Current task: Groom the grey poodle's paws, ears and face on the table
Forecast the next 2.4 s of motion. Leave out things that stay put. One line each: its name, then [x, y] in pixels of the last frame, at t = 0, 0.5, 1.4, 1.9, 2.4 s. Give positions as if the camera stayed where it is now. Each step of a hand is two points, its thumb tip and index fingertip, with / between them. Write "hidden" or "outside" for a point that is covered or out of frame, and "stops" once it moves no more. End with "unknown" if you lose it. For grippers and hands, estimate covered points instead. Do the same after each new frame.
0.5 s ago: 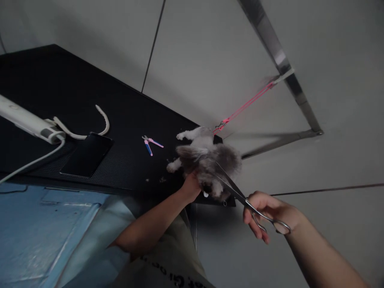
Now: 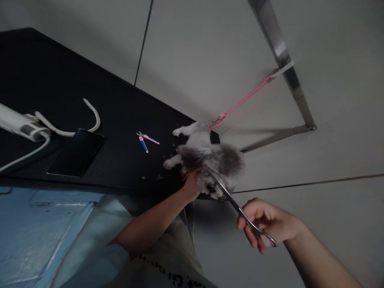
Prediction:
long steel grooming scissors: [239, 209] [238, 209] [251, 219] [250, 223] [246, 219]
right hand: [266, 246]/[239, 228] [263, 247]/[236, 227] [280, 261]/[250, 236] [276, 269]/[245, 238] [270, 259]/[241, 230]

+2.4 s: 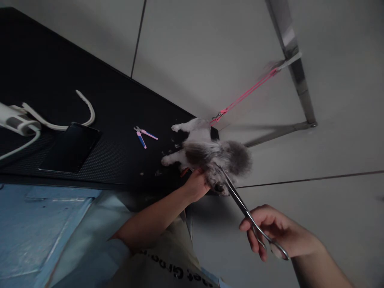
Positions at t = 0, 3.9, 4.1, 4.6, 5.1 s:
long steel grooming scissors: [248, 215] [219, 195] [221, 178] [223, 176] [228, 172]
left hand: [216, 169]/[213, 165] [200, 157]/[202, 161] [201, 155]/[202, 158] [203, 157]/[204, 157] [204, 157]/[206, 157]
right hand: [272, 255]/[243, 226] [198, 205]/[201, 195] [226, 192]/[222, 187] [229, 190]/[226, 188] [241, 187]/[234, 183]

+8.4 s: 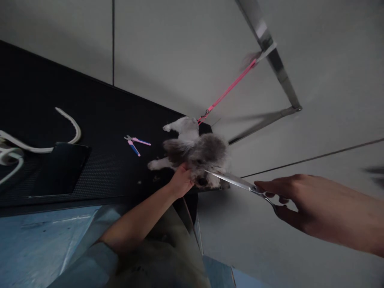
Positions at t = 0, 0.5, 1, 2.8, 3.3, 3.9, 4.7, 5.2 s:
long steel grooming scissors: hidden [257, 187] [261, 186] [258, 203] [221, 181] [227, 181] [232, 178] [206, 179]
grey poodle: hidden [194, 153] [194, 154] [196, 153] [204, 155] [207, 155] [206, 155] [188, 149]

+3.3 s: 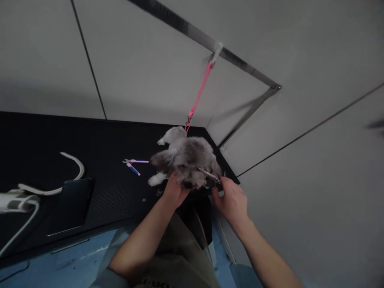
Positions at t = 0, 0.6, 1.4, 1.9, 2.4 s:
long steel grooming scissors: [215, 178] [220, 178] [223, 173] [207, 180] [196, 174]
grey poodle: [188, 158] [190, 158] [189, 158] [174, 157] [154, 156]
left hand: [189, 168]/[187, 166] [191, 167]/[192, 166] [192, 169]/[194, 168] [158, 158]/[163, 160] [144, 168]/[146, 173]
right hand: [218, 186]/[218, 179] [226, 182]/[224, 174] [234, 179]/[230, 171] [199, 181]/[197, 188] [188, 174]/[186, 181]

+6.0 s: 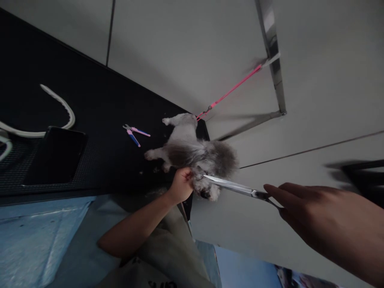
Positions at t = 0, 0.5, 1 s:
left hand: [206, 177]/[198, 179] [206, 178]/[196, 179] [199, 163]/[196, 163]

